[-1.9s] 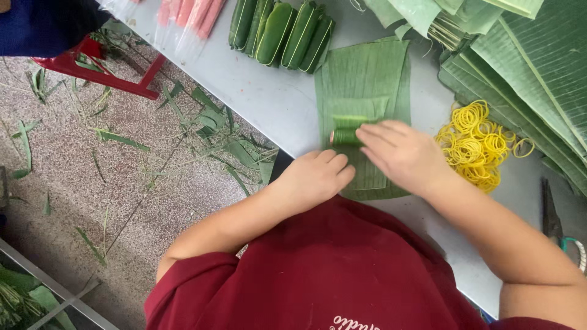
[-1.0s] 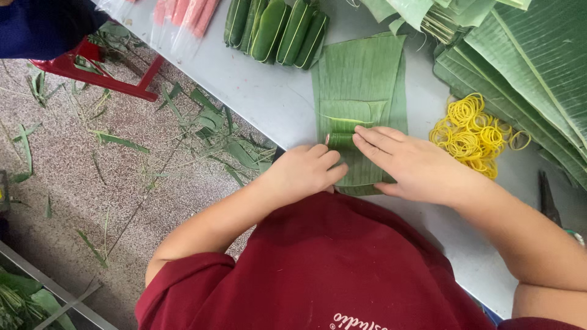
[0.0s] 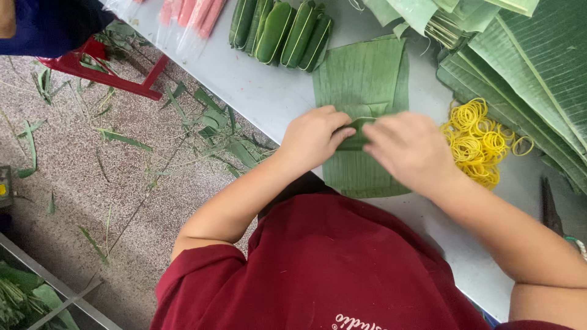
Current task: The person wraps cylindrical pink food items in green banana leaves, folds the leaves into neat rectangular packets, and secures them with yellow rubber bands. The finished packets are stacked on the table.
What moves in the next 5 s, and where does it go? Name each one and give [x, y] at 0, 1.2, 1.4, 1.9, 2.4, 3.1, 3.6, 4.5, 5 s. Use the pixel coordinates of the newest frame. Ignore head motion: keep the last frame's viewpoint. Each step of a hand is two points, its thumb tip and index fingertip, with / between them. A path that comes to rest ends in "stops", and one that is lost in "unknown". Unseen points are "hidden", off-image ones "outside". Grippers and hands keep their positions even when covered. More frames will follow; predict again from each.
rolled banana leaf packet: [356, 134] [350, 86] [352, 89] [340, 138] [373, 162] [367, 175] [382, 173] [390, 173] [388, 165]
left hand: [350, 133]/[346, 125] [346, 101]/[346, 72] [346, 105]/[348, 76] [364, 142]/[363, 127] [359, 193]/[366, 110] [362, 169]/[387, 162] [369, 204]/[385, 140] [383, 203]/[394, 138] [375, 206]/[403, 129]
right hand: [368, 149]/[370, 124] [365, 99]/[360, 73] [361, 105]/[359, 78] [362, 140]/[358, 112] [363, 191]/[372, 127] [370, 168]/[370, 158] [397, 147]/[382, 144] [475, 116]/[478, 117] [414, 154]/[415, 147]

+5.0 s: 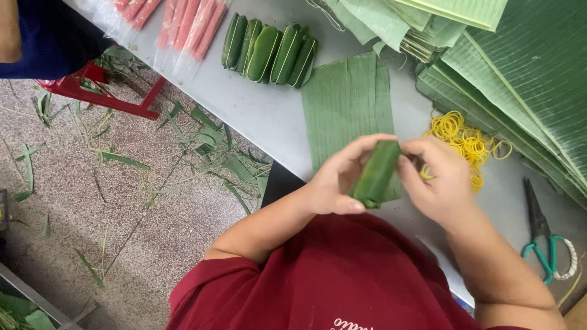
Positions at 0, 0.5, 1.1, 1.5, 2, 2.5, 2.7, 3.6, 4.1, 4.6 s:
rolled banana leaf packet: [376, 173] [353, 145] [353, 171] [363, 148] [355, 186] [242, 48] [235, 46] stops
banana leaf piece for a packet: hidden hidden [454, 6] [454, 6] [454, 6] [438, 2] outside [371, 59] [70, 116] [62, 181]
yellow rubber band: [425, 172] [352, 151] [352, 178] [355, 157] [347, 182] hidden hidden hidden hidden hidden
left hand: [365, 213]/[389, 139] [356, 181]/[348, 110] [367, 183]/[333, 143] [370, 183]/[349, 115] [343, 223]/[367, 143] [226, 86]/[224, 40] [236, 77]/[236, 47] [324, 60]/[341, 54] [97, 93]/[94, 80] [80, 171]/[55, 148]
right hand: [403, 163]/[402, 156] [371, 200]/[374, 199] [427, 155]/[383, 137] [373, 178]/[363, 156] [385, 156]/[366, 162] [402, 11]/outside [413, 2]/[419, 6] [406, 92]/[398, 69] [493, 5]/outside unknown

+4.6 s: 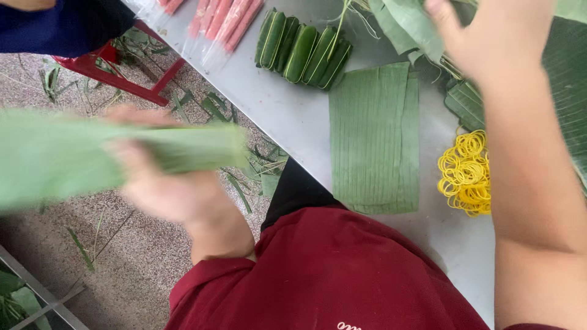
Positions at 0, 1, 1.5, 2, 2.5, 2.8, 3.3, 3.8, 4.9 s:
banana leaf piece for a packet: [96, 156] [149, 87] [353, 175] [368, 182] [367, 147] [367, 145] [369, 147] [375, 140] [376, 129]
pink sausage in clear plastic: hidden hidden hidden hidden hidden hidden [243, 23] [370, 161] hidden
left hand: [113, 148]/[87, 122] [222, 128]/[192, 101] [334, 131]/[358, 137] [372, 181]/[370, 174] [247, 16]/[238, 3] [249, 21]/[239, 10] [250, 36]/[234, 13] [346, 153]/[353, 151] [366, 155]/[367, 146]

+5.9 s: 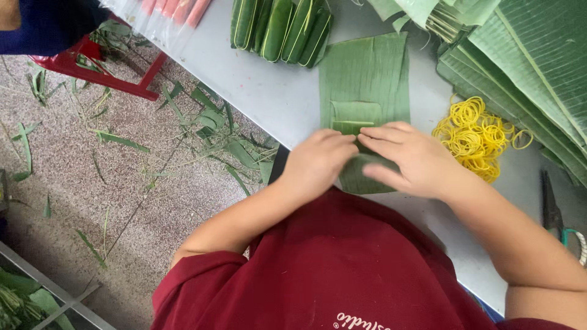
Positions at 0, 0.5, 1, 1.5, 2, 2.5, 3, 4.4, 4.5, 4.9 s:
banana leaf piece for a packet: [355, 130] [358, 132] [361, 130] [355, 96] [353, 133] [362, 148] [360, 174] [396, 178] [386, 168] [379, 154]
left hand: [345, 158]/[353, 148] [355, 155]/[353, 140] [353, 140]/[352, 127] [348, 115]/[349, 82] [372, 136]/[376, 115] [371, 169]/[373, 98] [362, 176]/[376, 130] [386, 204]/[397, 142] [382, 202]/[384, 130] [375, 194]/[373, 111]
right hand: [369, 167]/[364, 138] [365, 156]/[363, 131] [368, 143]/[366, 121] [364, 117]/[365, 88] [383, 131]/[371, 107] [365, 180]/[372, 118] [359, 190]/[356, 151] [440, 148]/[426, 144] [483, 143]/[491, 137] [506, 148]/[507, 153]

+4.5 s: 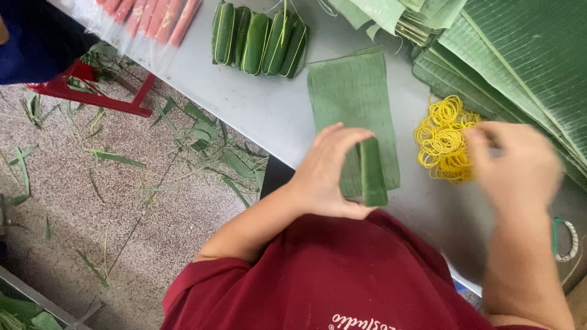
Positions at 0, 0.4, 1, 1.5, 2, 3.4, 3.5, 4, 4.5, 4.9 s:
banana leaf piece for a packet: [372, 171] [364, 158] [328, 150] [339, 139] [284, 114] [249, 74] [222, 51] [234, 25] hidden hidden
bunch of banana leaf packets: [260, 41] [260, 41] [260, 41] [260, 41] [260, 41] [260, 41] [260, 41] [265, 33] [323, 138] [334, 149]
yellow rubber band: hidden hidden [354, 161] [340, 145] [321, 154] [247, 79] [221, 55] hidden hidden hidden
left hand: [372, 205]/[368, 135] [364, 197]/[356, 118] [328, 197]/[335, 118] [341, 181]/[326, 109] [297, 145]/[305, 98] [277, 112]/[234, 42] [248, 83]/[208, 19] [263, 11]/outside [340, 182]/[286, 91] [353, 196]/[315, 109]
right hand: [467, 142]/[474, 137] [490, 146]/[491, 151] [365, 159]/[364, 158] [365, 180]/[362, 177] [356, 197]/[354, 193] [336, 98]/[322, 93] [331, 78]/[323, 60] [274, 24]/[286, 11] [334, 194]/[353, 92] [342, 204]/[362, 104]

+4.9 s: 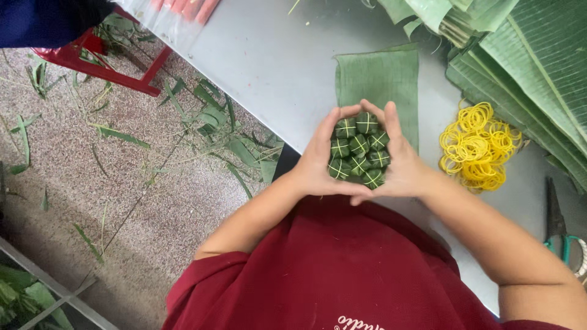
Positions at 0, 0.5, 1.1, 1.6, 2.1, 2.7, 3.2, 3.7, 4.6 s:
bunch of banana leaf packets: [359, 149] [315, 197] [301, 174] [306, 170] [305, 170] [295, 175] [299, 163] [296, 171] [301, 129]
yellow rubber band: hidden hidden hidden hidden [504, 148] [261, 138] [272, 182] [275, 157] hidden
left hand: [369, 198]/[340, 106] [321, 207]/[290, 168] [317, 187]/[272, 154] [319, 186]/[276, 150] [320, 186]/[276, 150] [317, 185]/[263, 149] [307, 177]/[266, 142] [319, 183]/[272, 154] [316, 161]/[283, 95]
right hand: [357, 205]/[391, 105] [333, 195]/[296, 140] [448, 141]/[452, 133] [483, 136]/[486, 138] [493, 137]/[499, 139] [273, 142]/[276, 137] [295, 226]/[296, 225] [295, 145]/[294, 141] [337, 131]/[327, 113]

